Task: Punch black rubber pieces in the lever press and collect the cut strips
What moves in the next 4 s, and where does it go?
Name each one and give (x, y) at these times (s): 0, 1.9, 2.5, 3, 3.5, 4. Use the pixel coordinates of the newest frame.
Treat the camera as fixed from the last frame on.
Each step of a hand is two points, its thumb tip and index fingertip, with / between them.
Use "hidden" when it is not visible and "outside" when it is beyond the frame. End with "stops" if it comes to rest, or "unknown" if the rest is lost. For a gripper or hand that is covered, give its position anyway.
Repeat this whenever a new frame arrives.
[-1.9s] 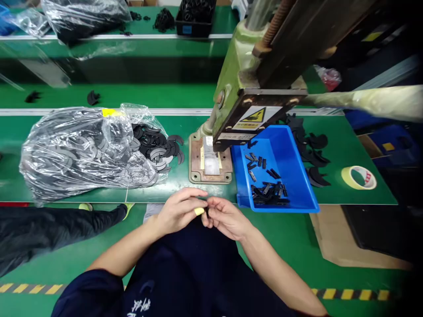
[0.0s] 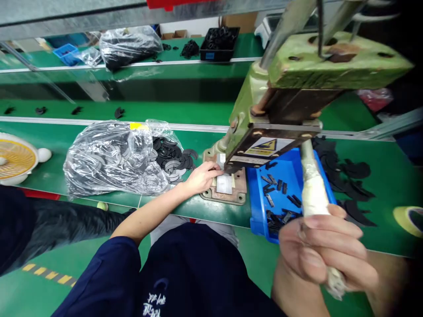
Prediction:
tape-wrapped press lever: (315, 198) (308, 197) (309, 193) (303, 191) (306, 193) (310, 196)
left hand: (212, 176)/(223, 175) (224, 171)/(212, 167) (216, 173)/(213, 170) (219, 171)/(216, 167) (220, 171)/(211, 171) (183, 151)/(188, 147)
right hand: (308, 246)/(320, 256) (298, 237)/(311, 258) (305, 240)/(312, 259) (296, 238)/(316, 262) unknown

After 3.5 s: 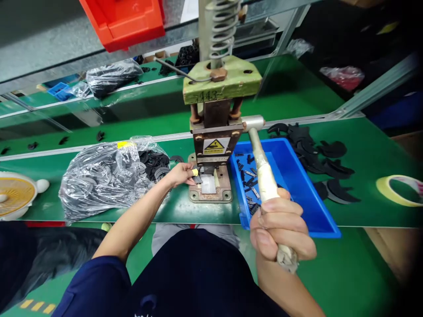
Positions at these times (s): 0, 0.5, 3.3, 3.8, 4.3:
tape-wrapped press lever: (266, 182) (266, 184) (268, 182) (325, 139) (325, 139)
black crescent rubber piece: (196, 174) (197, 174) (200, 176) (188, 180) (184, 197)
black crescent rubber piece: hidden (176, 161) (199, 171) (187, 178) (184, 194)
left hand: (202, 174)/(195, 175) (168, 161)/(173, 157) (200, 174)/(197, 170) (191, 179)/(184, 175) (181, 202)/(179, 194)

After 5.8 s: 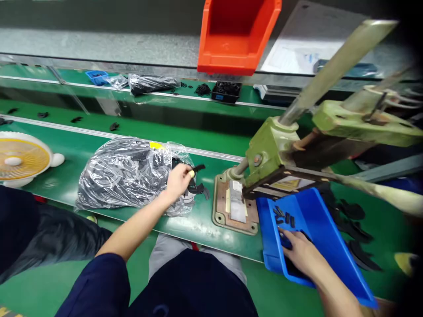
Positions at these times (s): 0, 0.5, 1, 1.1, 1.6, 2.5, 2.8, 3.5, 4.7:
tape-wrapped press lever: (380, 193) (380, 193) (380, 193) (380, 193) (380, 193) (380, 193) (380, 193) (380, 193) (361, 235)
black crescent rubber piece: (197, 169) (178, 151) (161, 134) stops
black crescent rubber piece: (197, 168) (178, 150) (161, 134) stops
small black strip: hidden hidden hidden (273, 228) (242, 241) (239, 245) (240, 245) (245, 233) (237, 198)

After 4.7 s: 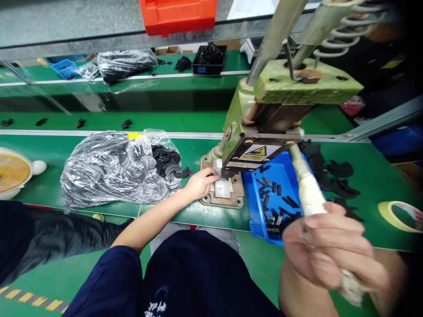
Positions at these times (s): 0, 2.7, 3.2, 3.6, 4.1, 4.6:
black crescent rubber piece: hidden hidden hidden hidden (184, 165) (190, 175)
left hand: (212, 181)/(221, 179) (217, 169)/(213, 166) (134, 140)/(131, 144) (179, 170)/(181, 167) (176, 168)/(180, 164) (186, 171)/(189, 169)
right hand: (311, 251)/(327, 260) (299, 242)/(303, 250) (306, 249)/(308, 256) (301, 245)/(306, 255) (300, 242)/(305, 254) (303, 245)/(305, 256)

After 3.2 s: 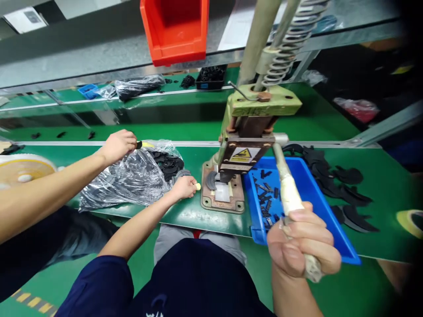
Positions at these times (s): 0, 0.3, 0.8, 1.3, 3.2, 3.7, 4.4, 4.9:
tape-wrapped press lever: (291, 195) (291, 196) (290, 194) (290, 194) hidden (323, 198) (406, 160) (406, 160)
black crescent rubber piece: (211, 180) (211, 180) (211, 180) (211, 180) (215, 185) (215, 184) (206, 201) (210, 209)
black crescent rubber piece: hidden hidden (186, 171) (190, 179) (216, 181) (215, 182) (207, 198) (210, 208)
left hand: (141, 147)/(139, 150) (181, 175)/(183, 173) (179, 173)/(182, 169) (186, 175)/(190, 173) (220, 180)/(219, 178) (218, 181)/(213, 178) (205, 204)/(204, 200) (208, 209)/(212, 211)

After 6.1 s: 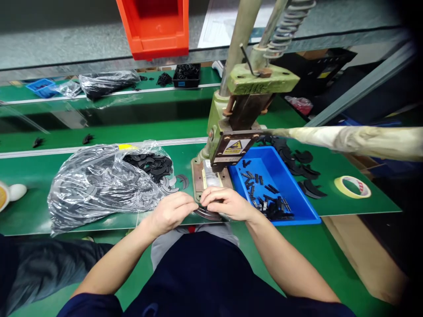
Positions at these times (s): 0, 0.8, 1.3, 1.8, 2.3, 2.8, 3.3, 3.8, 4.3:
small black strip: hidden hidden hidden hidden (221, 214) (215, 217) (214, 213) (219, 218) (210, 177)

